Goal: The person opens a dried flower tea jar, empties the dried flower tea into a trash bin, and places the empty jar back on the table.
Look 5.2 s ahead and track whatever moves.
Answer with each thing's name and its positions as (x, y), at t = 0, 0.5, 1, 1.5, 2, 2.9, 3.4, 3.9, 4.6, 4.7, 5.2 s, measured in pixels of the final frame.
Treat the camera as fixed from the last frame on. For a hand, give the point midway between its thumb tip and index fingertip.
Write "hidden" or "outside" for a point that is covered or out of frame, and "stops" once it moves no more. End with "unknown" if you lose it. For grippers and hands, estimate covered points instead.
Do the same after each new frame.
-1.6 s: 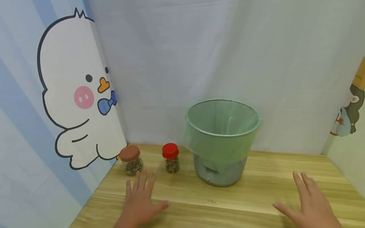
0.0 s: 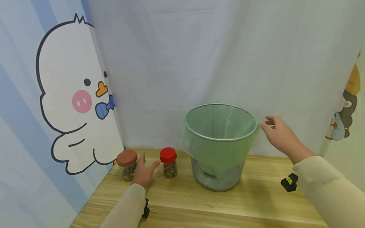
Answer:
clear plastic tea jar (body of the red-lidded jar): (170, 168) (170, 169) (170, 169) (170, 169) (171, 170) (183, 184) (191, 196) (198, 210) (202, 213) (204, 213) (208, 211)
bright red jar lid: (168, 155) (168, 154) (167, 155) (168, 155) (169, 156) (184, 169) (192, 180) (200, 192) (204, 194) (205, 194) (208, 192)
left hand: (152, 153) (167, 154) (170, 156) (172, 156) (173, 158) (187, 172) (196, 183) (204, 195) (209, 197) (209, 197) (213, 195)
right hand: (256, 117) (245, 113) (245, 118) stops

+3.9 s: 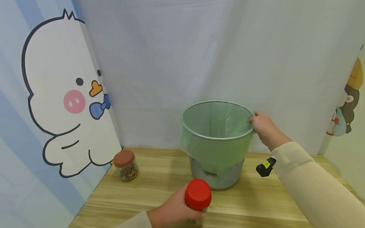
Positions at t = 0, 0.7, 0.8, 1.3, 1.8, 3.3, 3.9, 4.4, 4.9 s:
clear plastic tea jar (body of the red-lidded jar): (197, 213) (201, 216) (202, 216) (206, 214) (207, 214) (199, 208) (203, 215) (202, 218) (202, 220)
bright red jar lid: (198, 194) (202, 197) (203, 197) (207, 195) (208, 196) (210, 200) (214, 209) (215, 214) (215, 218)
left hand: (203, 196) (207, 199) (208, 199) (212, 197) (212, 196) (212, 197) (217, 203) (216, 204) (215, 206)

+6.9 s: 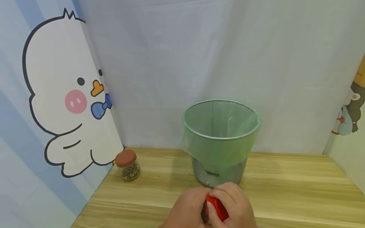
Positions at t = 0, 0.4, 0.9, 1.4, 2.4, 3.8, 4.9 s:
bright red jar lid: (217, 207) (215, 217) (214, 200) (212, 201) (220, 212) (243, 189) (264, 156)
left hand: (212, 201) (216, 209) (209, 200) (208, 199) (216, 205) (212, 204) (210, 202)
right hand: (206, 194) (204, 205) (200, 189) (198, 195) (209, 212) (227, 184) (251, 156)

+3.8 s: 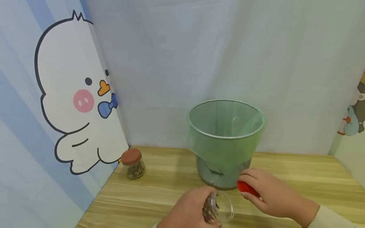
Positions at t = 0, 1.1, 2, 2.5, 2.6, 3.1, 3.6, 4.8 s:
bright red jar lid: (248, 188) (269, 156) (266, 159) (267, 163) (265, 163) (264, 167) (264, 166) (271, 169)
right hand: (232, 183) (256, 156) (256, 159) (258, 162) (257, 162) (257, 165) (255, 165) (260, 128)

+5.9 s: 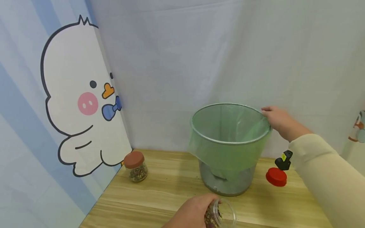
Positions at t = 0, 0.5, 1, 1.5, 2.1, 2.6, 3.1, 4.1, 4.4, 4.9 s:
clear plastic tea jar (body of the red-lidded jar): (218, 216) (218, 217) (219, 218) (218, 218) (212, 194) (198, 179) (188, 155) (184, 108) (180, 102) (184, 103)
left hand: (218, 207) (219, 207) (219, 208) (219, 210) (215, 193) (203, 176) (193, 155) (182, 114) (179, 108) (180, 107)
right hand: (256, 109) (248, 117) (250, 121) (251, 123) (252, 123) (253, 122) stops

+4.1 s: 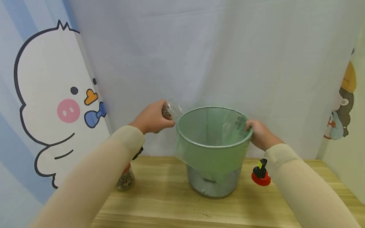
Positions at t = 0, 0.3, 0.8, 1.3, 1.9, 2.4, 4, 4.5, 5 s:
clear plastic tea jar (body of the red-lidded jar): (169, 112) (166, 106) (170, 107) (173, 107) (176, 109) (179, 106) (180, 103) (183, 107) (181, 104)
left hand: (168, 118) (164, 111) (166, 111) (169, 108) (171, 106) (173, 99) (181, 96) (181, 100) (177, 99)

